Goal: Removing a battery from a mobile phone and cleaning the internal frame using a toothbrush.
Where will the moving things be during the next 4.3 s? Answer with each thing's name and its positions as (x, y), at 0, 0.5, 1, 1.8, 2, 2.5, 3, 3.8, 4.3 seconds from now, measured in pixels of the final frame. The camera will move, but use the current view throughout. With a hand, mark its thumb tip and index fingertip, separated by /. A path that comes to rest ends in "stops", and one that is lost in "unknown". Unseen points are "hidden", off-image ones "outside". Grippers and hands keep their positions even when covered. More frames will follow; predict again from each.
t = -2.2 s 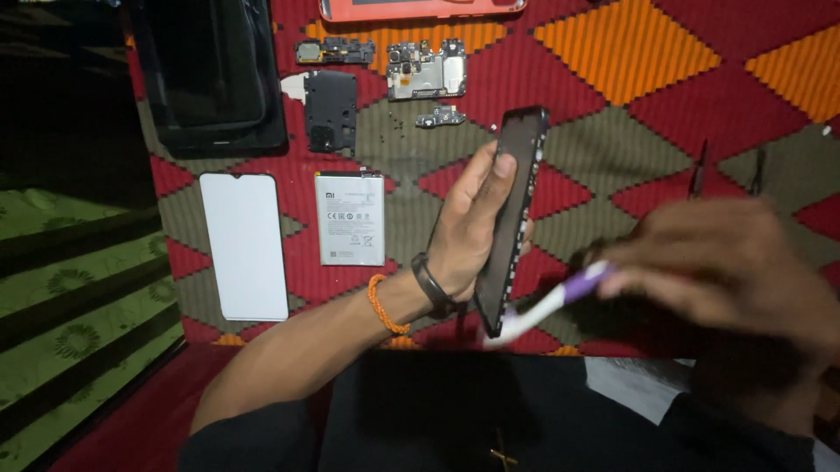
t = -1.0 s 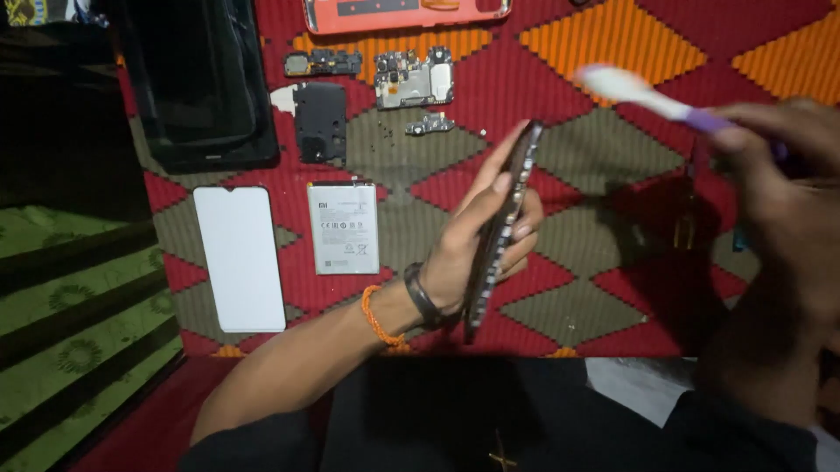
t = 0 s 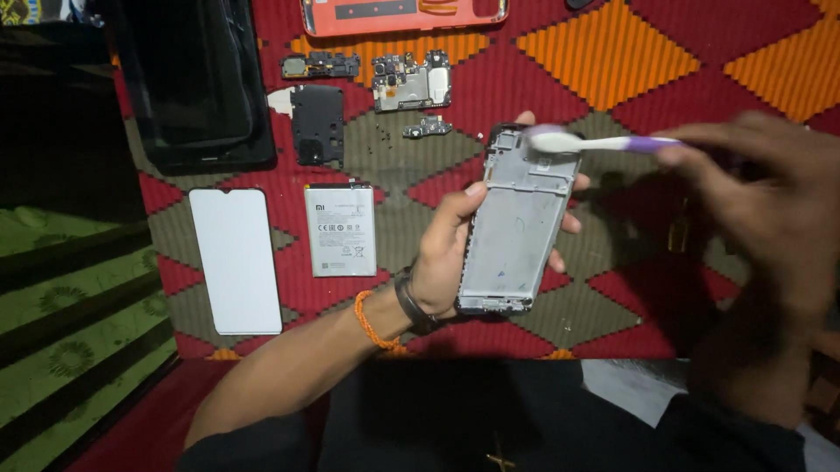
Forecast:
purple and white toothbrush: (640, 144) (615, 159) (633, 162) (639, 151) (656, 140) (647, 154) (616, 186) (633, 150) (617, 164)
left hand: (481, 186)/(540, 131) (479, 185)/(549, 144) (483, 183)/(539, 127) (486, 178)/(547, 137) (477, 175)/(544, 133) (471, 173)/(560, 166) (469, 168)/(557, 162) (469, 172)/(542, 141) (477, 177)/(545, 141)
right hand: (653, 161)/(664, 136) (648, 164)/(652, 147) (646, 172)/(650, 154) (649, 158)/(652, 142) (665, 148)/(670, 135) (663, 161)/(670, 148) (638, 195)/(637, 178) (636, 165)/(641, 155) (629, 182)/(632, 167)

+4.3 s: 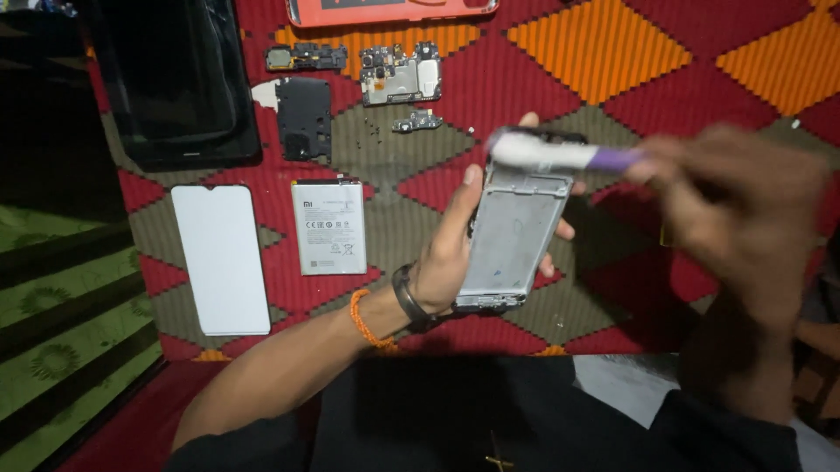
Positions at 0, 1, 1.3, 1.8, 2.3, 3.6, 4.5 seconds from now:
gray and black phone frame: (517, 219) (505, 218) (507, 216) (508, 214) (511, 223) (474, 182) (464, 183)
purple and white toothbrush: (608, 159) (653, 161) (657, 157) (628, 183) (581, 201) (545, 256) (541, 271)
left hand: (466, 174)/(535, 136) (459, 168)/(545, 152) (457, 169)/(528, 135) (462, 163)/(516, 114) (466, 167)/(544, 153) (407, 144)/(507, 121) (396, 143)/(499, 118)
right hand: (620, 177)/(623, 161) (679, 172)/(676, 153) (671, 191)/(662, 168) (650, 192)/(647, 169) (627, 200)/(616, 183) (580, 269)/(575, 236) (586, 290)/(563, 262)

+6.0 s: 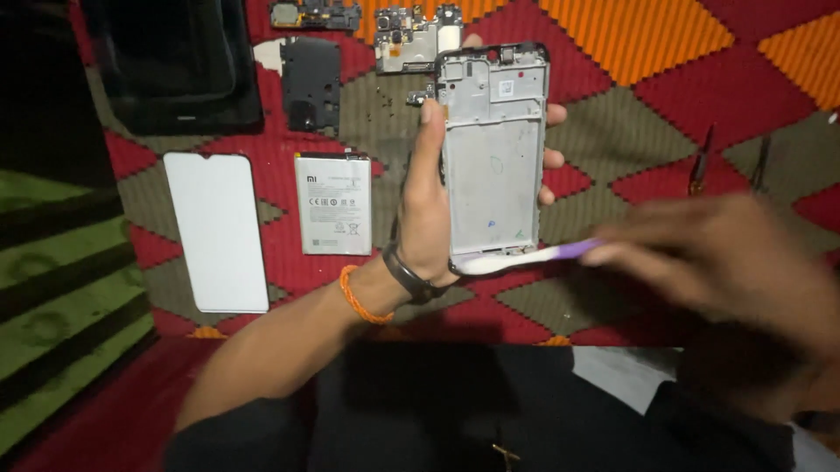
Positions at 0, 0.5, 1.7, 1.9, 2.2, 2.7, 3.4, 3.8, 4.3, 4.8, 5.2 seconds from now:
gray and black phone frame: (493, 160) (500, 156) (493, 157) (496, 152) (489, 150) (484, 151) (491, 156) (502, 159) (517, 171) (531, 182) (529, 188)
purple and white toothbrush: (570, 249) (566, 245) (579, 240) (594, 236) (594, 237) (608, 244) (584, 247) (643, 198) (664, 155) (672, 151) (645, 169)
left hand: (429, 107)/(537, 86) (433, 106)/(547, 96) (425, 106)/(538, 90) (422, 105)/(534, 89) (415, 106)/(529, 85) (413, 110)/(528, 87) (418, 108)/(531, 81) (436, 105)/(549, 90) (451, 118)/(562, 131) (475, 124)/(533, 66) (484, 129)/(555, 95)
right hand: (611, 272)/(596, 240) (605, 270)/(593, 237) (631, 268)/(614, 231) (624, 264)/(608, 228) (625, 260)/(612, 229) (645, 268)/(617, 239) (637, 262)/(615, 233) (679, 219)/(667, 180) (687, 183)/(678, 154) (695, 177)/(693, 149) (681, 183)/(681, 156)

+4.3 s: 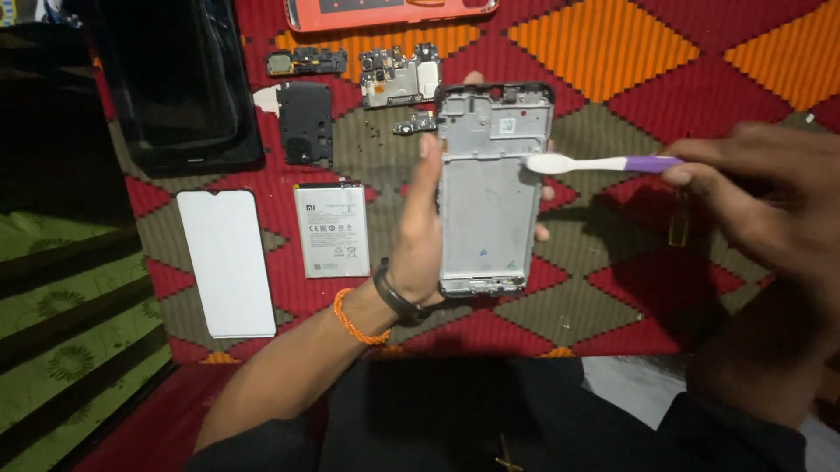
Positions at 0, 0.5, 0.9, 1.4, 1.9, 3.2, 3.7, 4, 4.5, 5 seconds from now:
gray and black phone frame: (491, 190) (505, 199) (506, 204) (513, 209) (518, 215) stops
purple and white toothbrush: (639, 164) (644, 160) (621, 178) (600, 184) (602, 177) (610, 154) (617, 146) (607, 147) (645, 143) (643, 148)
left hand: (423, 147)/(531, 150) (445, 151)/(500, 93) (456, 154)/(523, 117) (467, 154)/(554, 159) (476, 162)/(528, 115) (472, 164)/(528, 117) (468, 160)/(526, 112) (471, 160)/(526, 114) (471, 160)/(521, 112) (467, 162)/(516, 113)
right hand: (663, 189)/(654, 162) (667, 183)/(664, 156) (655, 190)/(654, 164) (651, 186)/(635, 170) (648, 182)/(636, 163) (649, 185)/(621, 170) (649, 160)/(632, 137) (642, 164)/(633, 134) (675, 158)/(651, 122) (685, 168)/(652, 134)

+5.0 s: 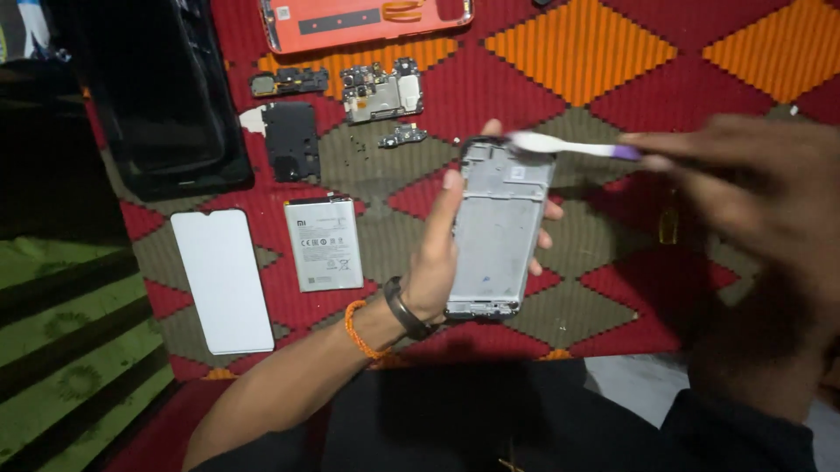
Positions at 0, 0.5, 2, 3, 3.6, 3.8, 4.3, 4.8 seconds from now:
purple and white toothbrush: (625, 152) (601, 193) (597, 188) (609, 175) (567, 197) (583, 172) (572, 187) (566, 198)
right hand: (667, 170)/(633, 138) (668, 197)/(617, 175) (639, 199)/(606, 173) (637, 189)/(606, 165) (621, 200)/(595, 173) (623, 195)/(600, 169) (619, 199)/(589, 168) (625, 198)/(591, 174)

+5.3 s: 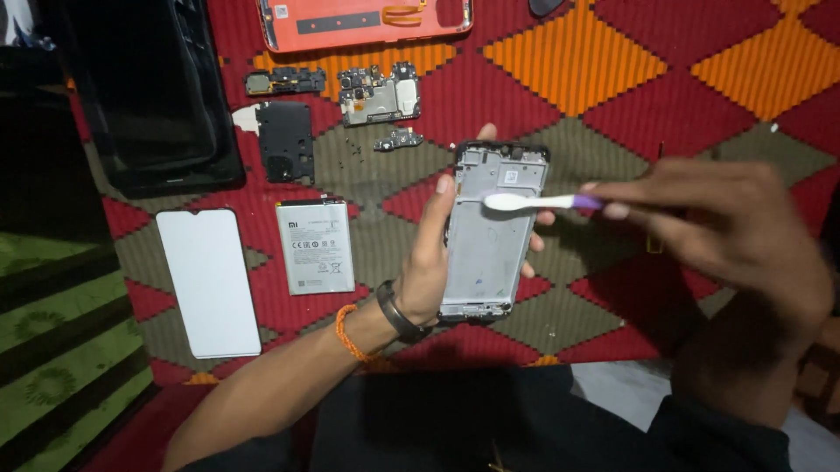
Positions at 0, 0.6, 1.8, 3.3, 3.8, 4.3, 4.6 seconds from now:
purple and white toothbrush: (587, 202) (631, 167) (564, 194) (557, 205) (563, 202) (586, 174) (598, 150)
left hand: (442, 179)/(492, 130) (441, 180)/(488, 129) (448, 183)/(495, 133) (444, 185)/(490, 133) (447, 186)/(495, 134) (450, 187)/(518, 160) (453, 191)/(501, 139)
right hand: (643, 200)/(613, 180) (670, 206)/(632, 177) (606, 204)/(581, 176) (606, 208)/(584, 184) (613, 206)/(591, 195) (617, 193)/(603, 164) (622, 201)/(591, 177)

